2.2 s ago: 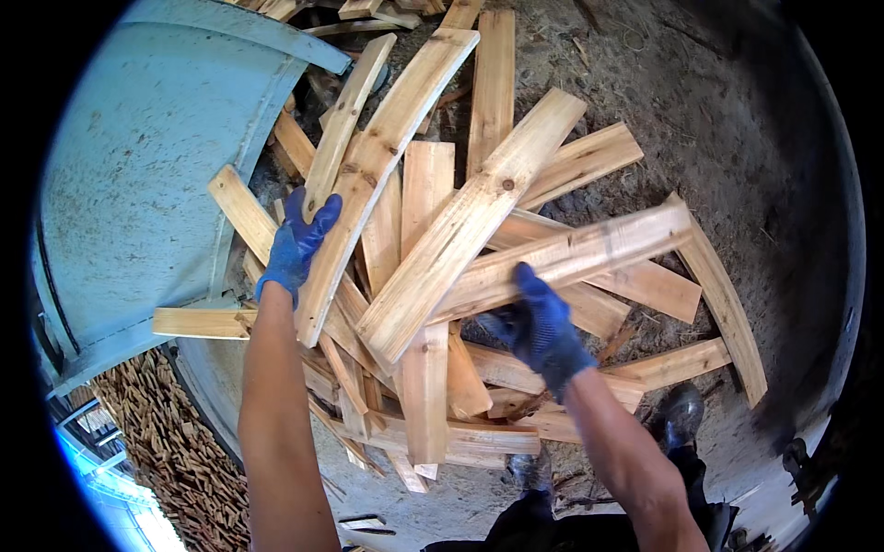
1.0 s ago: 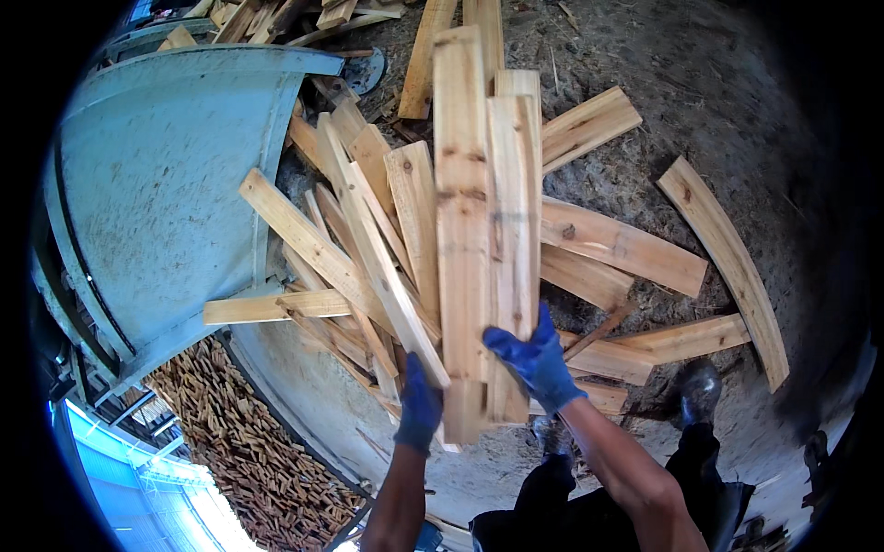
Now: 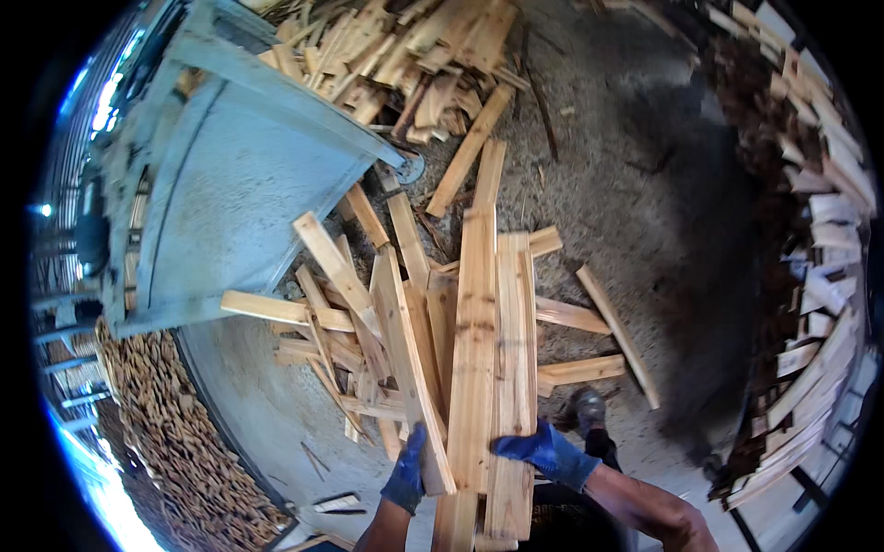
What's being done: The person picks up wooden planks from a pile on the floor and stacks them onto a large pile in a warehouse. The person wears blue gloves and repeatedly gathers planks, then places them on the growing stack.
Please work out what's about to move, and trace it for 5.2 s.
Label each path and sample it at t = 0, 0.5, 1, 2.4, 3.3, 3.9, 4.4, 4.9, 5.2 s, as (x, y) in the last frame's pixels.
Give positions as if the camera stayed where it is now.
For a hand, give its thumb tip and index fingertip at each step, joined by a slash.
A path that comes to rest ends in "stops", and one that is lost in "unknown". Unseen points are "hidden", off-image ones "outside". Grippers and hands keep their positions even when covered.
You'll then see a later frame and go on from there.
bundle of wooden planks: (477, 379) (550, 535) (577, 523) hidden hidden hidden hidden hidden hidden
bundle of wooden planks: hidden hidden hidden hidden hidden (620, 375) (617, 314) (520, 264) (499, 275)
left hand: (418, 427)/(431, 423) outside outside/(597, 541) unknown
right hand: (500, 450)/(498, 423) outside/(582, 545) (578, 523)/(590, 508) unknown

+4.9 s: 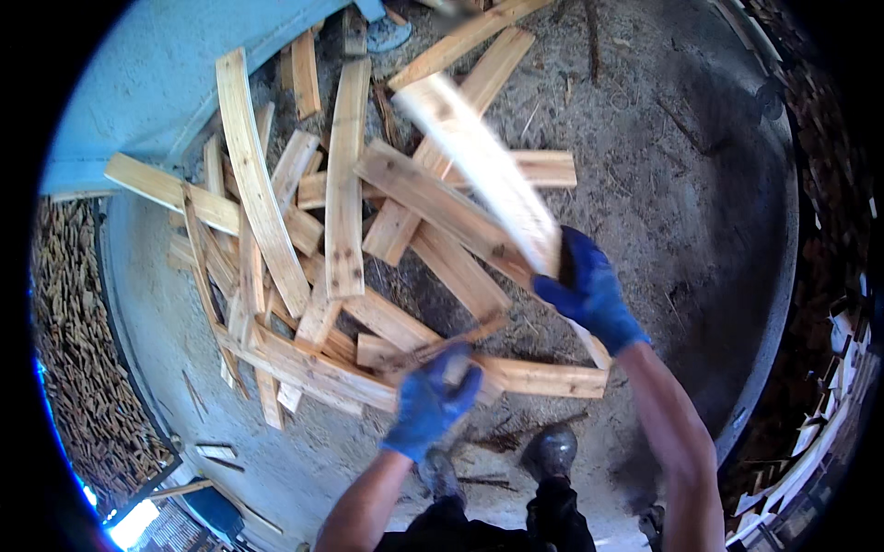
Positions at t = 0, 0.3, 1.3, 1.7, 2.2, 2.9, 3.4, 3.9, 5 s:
bundle of wooden planks: (497, 193) (460, 205) (428, 157) (440, 205) (463, 249) (509, 336) (521, 351) (527, 373) (567, 513)
left hand: (476, 379)/(465, 351) (406, 243)/(378, 190) (387, 247)/(339, 214) (463, 291)/(426, 265) (467, 311)/(439, 294) (496, 406)/(497, 387) (535, 437)/(524, 420) (521, 443)/(529, 432) (557, 551)/(566, 521)
right hand: (535, 289)/(553, 229) (518, 295)/(535, 229) (482, 205)/(496, 166) (443, 184)/(461, 128) (496, 243)/(506, 205) (553, 397)/(543, 360) (571, 420)/(577, 380) (567, 427)/(570, 423) (596, 545)/(588, 530)

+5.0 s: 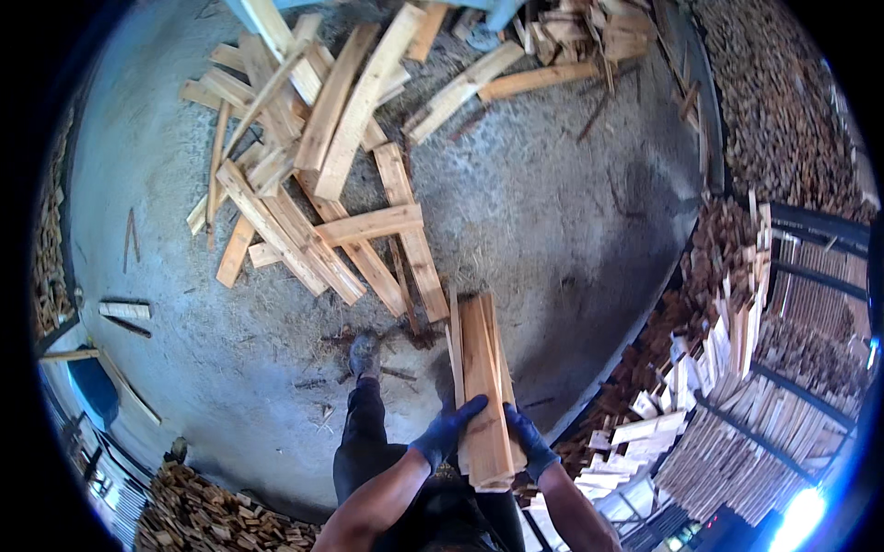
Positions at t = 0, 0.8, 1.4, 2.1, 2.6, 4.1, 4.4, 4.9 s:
bundle of wooden planks: hidden hidden hidden hidden (230, 424) (282, 243) (294, 239) (302, 251)

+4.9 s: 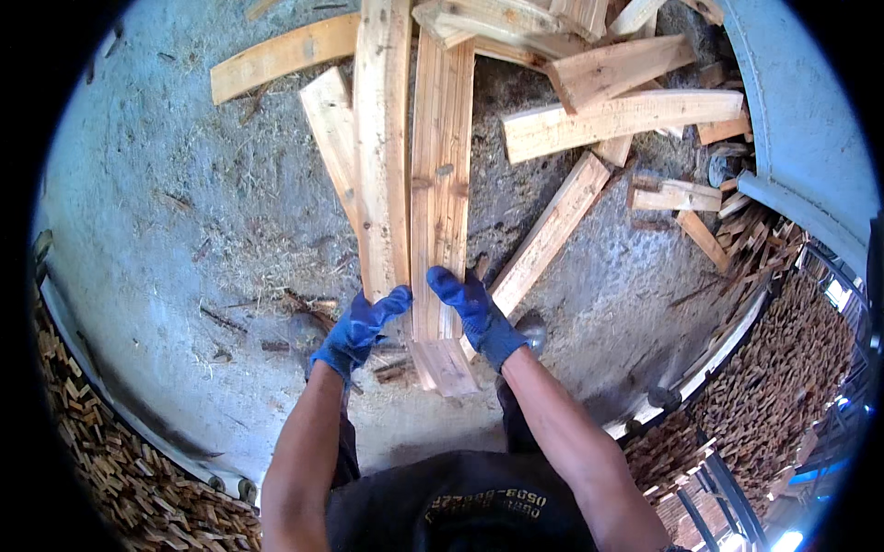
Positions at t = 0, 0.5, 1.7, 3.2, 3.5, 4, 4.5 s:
bundle of wooden planks: (412, 186) (399, 373) (367, 373) (367, 301) (361, 305) (130, 352) (198, 194)
knotty plank with bark patch: (674, 195) (674, 195) (674, 195) (674, 195) (693, 202) (563, 228) (391, 313)
left hand: (404, 291)/(403, 280) (427, 483)/(383, 425) (406, 510)/(359, 449) (340, 483)/(344, 457) (319, 491)/(334, 487) (365, 463)/(348, 370) (313, 433)/(359, 389)
right hand: (434, 276)/(429, 265) (418, 527)/(452, 504) (468, 309)/(508, 303) (626, 226)/(609, 240) (657, 211)/(647, 215) outside outside

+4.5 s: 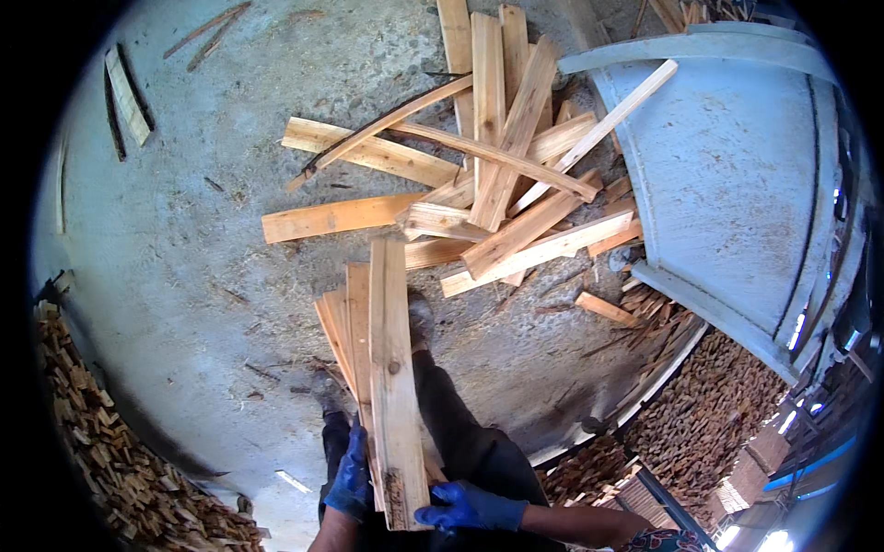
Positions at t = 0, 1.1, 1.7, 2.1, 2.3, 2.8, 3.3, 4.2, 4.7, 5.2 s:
bundle of wooden planks: (383, 386) (361, 377) (366, 371) (370, 386) (376, 386) (383, 384) (227, 501) hidden hidden hidden
knotty plank with bark patch: (395, 386) (359, 379) (361, 374) (368, 389) (373, 389) hidden hidden hidden hidden hidden
pale wooden plank: (539, 253) (553, 288) (533, 238) (568, 312) (573, 393) (397, 383) hidden hidden hidden hidden
left hand: (364, 428)/(375, 412) (368, 434)/(362, 425) (373, 430)/(359, 419) (378, 439)/(370, 420) (380, 431)/(368, 414) (392, 427)/(379, 402) (325, 540)/(282, 491) unknown
right hand: (416, 517)/(415, 517) (534, 313)/(528, 304) (510, 250)/(509, 255) (573, 355)/(564, 349) (579, 464)/(591, 447) (418, 432)/(436, 379) outside/(272, 522) unknown

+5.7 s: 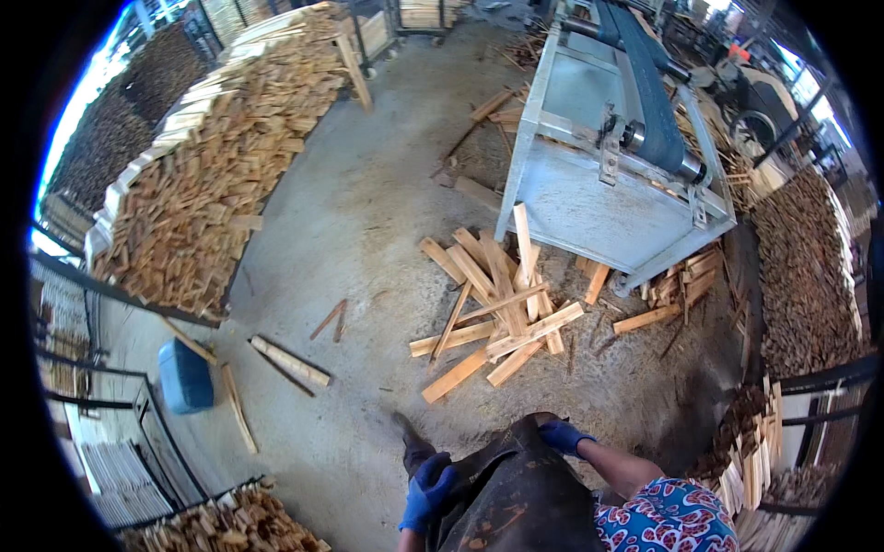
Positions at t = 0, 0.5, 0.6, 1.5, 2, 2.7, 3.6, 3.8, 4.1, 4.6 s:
bundle of wooden planks: (500, 273) (500, 273) (500, 273) (500, 273) (501, 284) (494, 287) (508, 301) (498, 294) (513, 303) (494, 306)
thin bark-edged wood strip: (452, 320) (452, 320) (452, 320) (383, 302) (393, 294) stops
thin wood strip: (500, 302) (500, 302) (500, 302) (411, 301) (390, 289) stops
left hand: (452, 470)/(446, 458) (408, 383)/(405, 373) (411, 371)/(404, 365) (388, 340)/(383, 337) (489, 310)/(489, 313) (487, 317)/(490, 320) (492, 334)/(474, 315) (505, 322)/(492, 311) (512, 344)/(500, 327) (492, 342)/(486, 332)
right hand: (537, 437)/(537, 434) (510, 368)/(513, 358) (511, 339)/(513, 321) (443, 338)/(446, 322) (529, 284)/(538, 276) (504, 302)/(513, 294) (553, 347)/(552, 351) (548, 345)/(551, 345) (530, 327)/(541, 320) (519, 328)/(520, 330)

